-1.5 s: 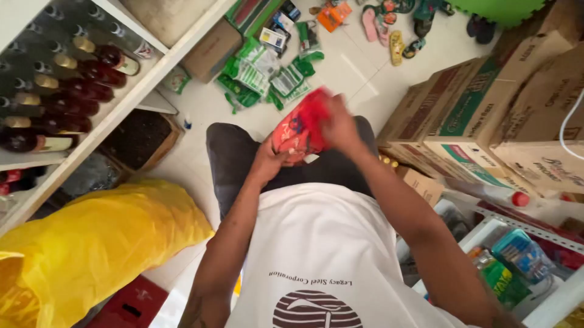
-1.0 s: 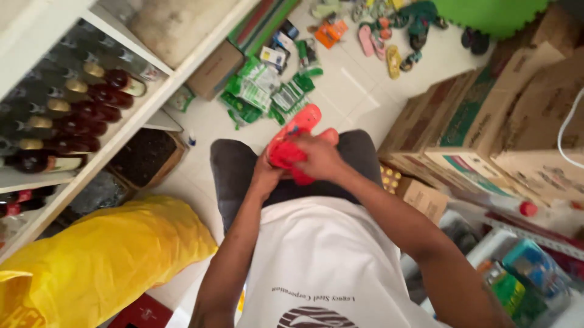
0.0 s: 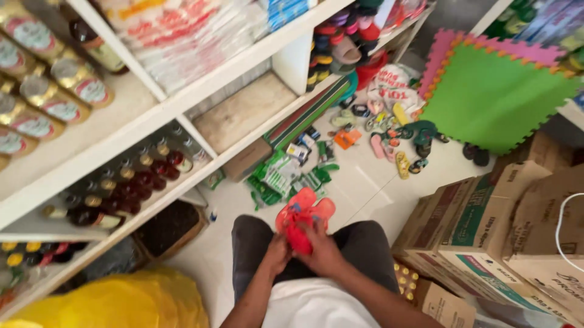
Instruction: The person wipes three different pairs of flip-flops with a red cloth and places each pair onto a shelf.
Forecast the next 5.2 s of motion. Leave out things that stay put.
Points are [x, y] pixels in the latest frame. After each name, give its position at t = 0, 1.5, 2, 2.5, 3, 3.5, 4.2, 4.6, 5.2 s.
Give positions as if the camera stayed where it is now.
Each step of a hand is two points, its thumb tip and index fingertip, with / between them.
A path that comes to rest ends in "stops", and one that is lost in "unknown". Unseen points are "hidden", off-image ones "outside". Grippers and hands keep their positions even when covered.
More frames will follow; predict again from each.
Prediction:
red flip-flop pair with blue print: [306, 211] [309, 222] [307, 219] [310, 222] [299, 224] [310, 221] [301, 217] [304, 218] [315, 219]
red cloth: [299, 233] [337, 201] [337, 199] [338, 198] [319, 229] [298, 243] [311, 244] [312, 238] [534, 234]
left hand: [289, 225]/[298, 224] [304, 240]/[305, 226] [303, 240]/[304, 225] [304, 242]/[303, 229] [299, 245]/[298, 231] [296, 251]/[295, 233] [291, 234]/[294, 226] [297, 243]/[296, 225] [303, 233]/[309, 222]
right hand: [299, 247]/[302, 222] [335, 203]/[343, 196] [340, 202]/[348, 191] [337, 212]/[337, 192] [326, 236]/[314, 223] [310, 262]/[287, 250] [310, 259]/[303, 243] [317, 253]/[304, 232] [539, 250]/[575, 242]

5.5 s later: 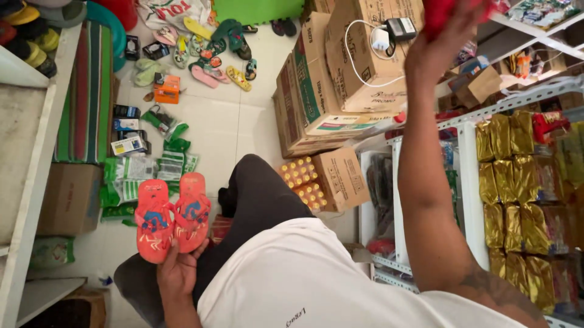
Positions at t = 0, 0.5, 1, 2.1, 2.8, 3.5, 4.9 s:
red flip-flop pair with blue print: [172, 216] [166, 214] [168, 222] [170, 230] [175, 229] [161, 227] [171, 230]
red cloth: [452, 13] [383, 60] hidden hidden hidden hidden hidden
left hand: [175, 241]/[170, 223] [172, 242]/[168, 226] [158, 251]/[178, 232] [185, 245]/[174, 226] [180, 246]/[160, 230] [174, 244]/[152, 233] [172, 248]/[145, 236]
right hand: [433, 29]/outside [230, 175]/[224, 157] [183, 241]/[178, 212] [189, 258]/[172, 217] [197, 224]/[188, 202] [201, 204]/[191, 200] [203, 226]/[206, 231]

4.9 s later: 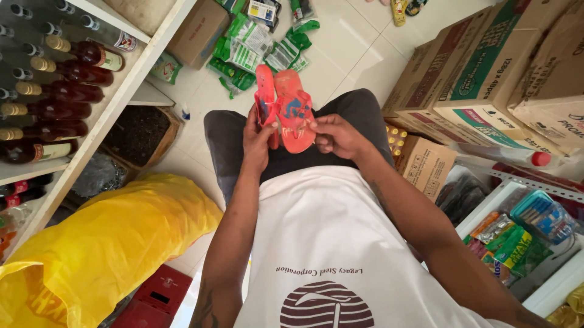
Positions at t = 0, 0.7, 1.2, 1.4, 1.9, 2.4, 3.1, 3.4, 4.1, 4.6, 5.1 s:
red flip-flop pair with blue print: [286, 109] [289, 102] [305, 114] [289, 103] [292, 110] [282, 111] [284, 110] [284, 110] [273, 111] [278, 108] [271, 114]
left hand: [276, 125]/[262, 99] [278, 123]/[261, 99] [287, 135]/[282, 104] [280, 130]/[273, 102] [286, 134]/[282, 109] [286, 130]/[279, 106] [286, 128]/[280, 107] [286, 127]/[281, 107] [282, 123]/[271, 108] [267, 116]/[252, 102] [260, 114]/[255, 111]
right hand: [312, 126]/[311, 132] [332, 97]/[328, 98] [339, 88]/[333, 88] [320, 114]/[313, 108] [291, 146]/[293, 130] [293, 140]/[292, 118] [291, 141]/[288, 121] [291, 141]/[288, 120] [280, 150]/[282, 127] [295, 141]/[297, 121] [291, 144]/[293, 125]

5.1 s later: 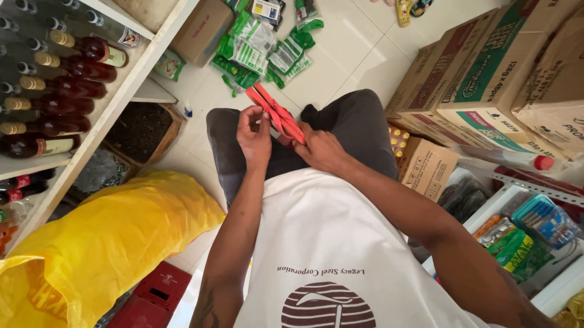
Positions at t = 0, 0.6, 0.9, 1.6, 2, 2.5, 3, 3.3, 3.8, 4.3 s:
red flip-flop pair with blue print: [276, 113] [277, 111] [272, 119] [273, 128] [277, 131] [277, 136] [280, 136] [283, 127] [289, 97] [316, 9]
left hand: [266, 113]/[260, 109] [272, 115]/[269, 112] [232, 112]/[230, 104] [237, 102]/[247, 104] [240, 107]/[251, 104] [247, 110]/[250, 105] [250, 111]/[254, 108] [259, 106]/[261, 104] [269, 77]/[268, 80] outside
right hand: [296, 143]/[298, 125] [296, 141]/[300, 127] [296, 145]/[295, 132] [292, 154]/[291, 128] [292, 142]/[290, 117] [290, 169]/[291, 119] [295, 170]/[292, 123] [302, 159]/[300, 113] [308, 121]/[304, 93] [328, 27]/outside

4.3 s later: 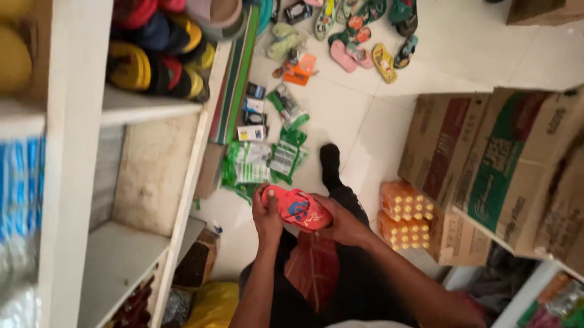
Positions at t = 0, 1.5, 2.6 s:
red flip-flop pair with blue print: [297, 209] outside hidden
left hand: [272, 190]/[269, 184] outside [133, 12]/outside
right hand: [315, 236]/[308, 198] outside outside

